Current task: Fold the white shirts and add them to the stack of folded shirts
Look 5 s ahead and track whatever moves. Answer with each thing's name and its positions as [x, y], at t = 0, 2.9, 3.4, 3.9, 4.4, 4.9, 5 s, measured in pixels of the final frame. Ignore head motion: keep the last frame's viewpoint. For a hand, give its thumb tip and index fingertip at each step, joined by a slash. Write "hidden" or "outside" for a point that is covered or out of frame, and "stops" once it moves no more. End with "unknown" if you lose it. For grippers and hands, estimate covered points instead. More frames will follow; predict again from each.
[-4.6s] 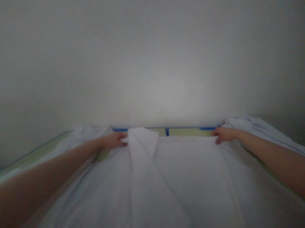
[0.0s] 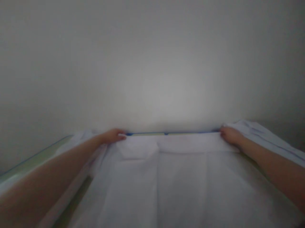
white shirt: [172, 177] [168, 176] [168, 176] [162, 185] [169, 180] [172, 177] [172, 177]
left hand: [126, 138]/[125, 138] [110, 159]/[125, 148] outside/[131, 214] [141, 174]/[134, 183] unknown
right hand: [223, 135]/[221, 135] [212, 145]/[210, 139] outside/[154, 193] unknown

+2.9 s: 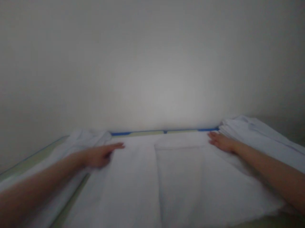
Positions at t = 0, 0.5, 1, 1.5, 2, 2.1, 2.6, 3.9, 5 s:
white shirt: [169, 174] [169, 174] [161, 183] [167, 178] [171, 175] [171, 175] [171, 170] [169, 174] [166, 179]
left hand: [108, 159]/[123, 147] outside/[128, 215] [137, 174]/[130, 184] unknown
right hand: [210, 142]/[208, 136] outside/[152, 193] unknown

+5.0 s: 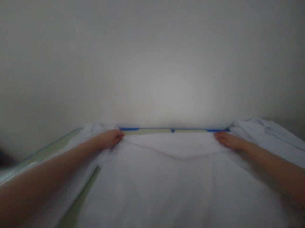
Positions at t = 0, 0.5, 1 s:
white shirt: [172, 176] [174, 171] [175, 165]
left hand: [122, 139]/[124, 138] [122, 137]/[124, 137] [135, 133]/[142, 127]
right hand: [217, 140]/[214, 135] [215, 134]/[215, 134] [213, 130]/[212, 127]

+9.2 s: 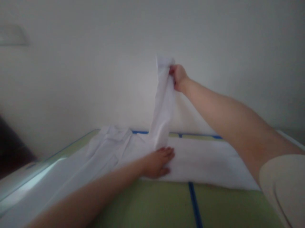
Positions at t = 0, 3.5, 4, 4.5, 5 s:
white shirt: [179, 158] [182, 162] [179, 159] [180, 158] [186, 157]
left hand: [170, 173]/[177, 156] [123, 181]/[128, 170] unknown
right hand: [166, 69]/[167, 72] [180, 150]/[184, 150] [176, 146]/[179, 146] [212, 154]/[209, 146] [249, 168]/[246, 157]

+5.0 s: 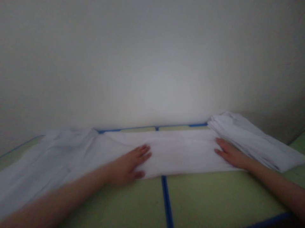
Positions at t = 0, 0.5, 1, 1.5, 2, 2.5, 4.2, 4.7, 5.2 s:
left hand: [143, 175]/[152, 155] [158, 163]/[164, 147] unknown
right hand: [217, 151]/[215, 142] [218, 147]/[218, 141] [224, 148]/[225, 148] [222, 148]/[217, 140] [162, 160]/[161, 141] [206, 149]/[203, 138] unknown

